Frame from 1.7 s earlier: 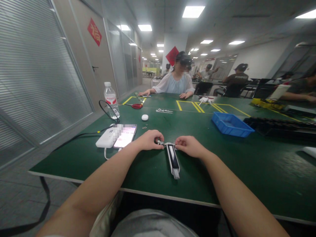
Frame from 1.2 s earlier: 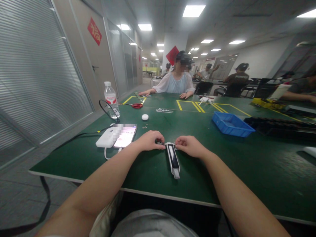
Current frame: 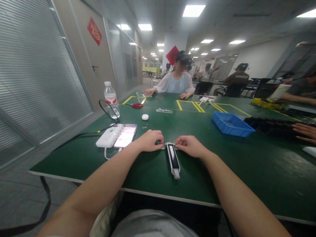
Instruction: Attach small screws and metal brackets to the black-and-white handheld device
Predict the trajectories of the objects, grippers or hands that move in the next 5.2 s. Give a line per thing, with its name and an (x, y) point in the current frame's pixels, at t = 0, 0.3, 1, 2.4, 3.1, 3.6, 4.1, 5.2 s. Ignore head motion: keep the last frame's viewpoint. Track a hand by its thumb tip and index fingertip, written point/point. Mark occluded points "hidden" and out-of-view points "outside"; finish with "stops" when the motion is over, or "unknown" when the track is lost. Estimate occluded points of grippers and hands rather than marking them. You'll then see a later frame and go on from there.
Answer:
left hand: (163, 146)/(161, 146) (163, 146)/(161, 146) (155, 135)/(158, 132) (167, 140)/(170, 137) (171, 141)/(173, 137) (168, 139)/(172, 140) (169, 142)/(171, 143) (169, 143)/(170, 144)
right hand: (176, 147)/(176, 147) (176, 147)/(176, 147) (181, 141)/(178, 141) (176, 141)/(174, 138) (172, 144)/(172, 142) (175, 142)/(175, 141) (176, 144)/(177, 144) (177, 147)/(177, 146)

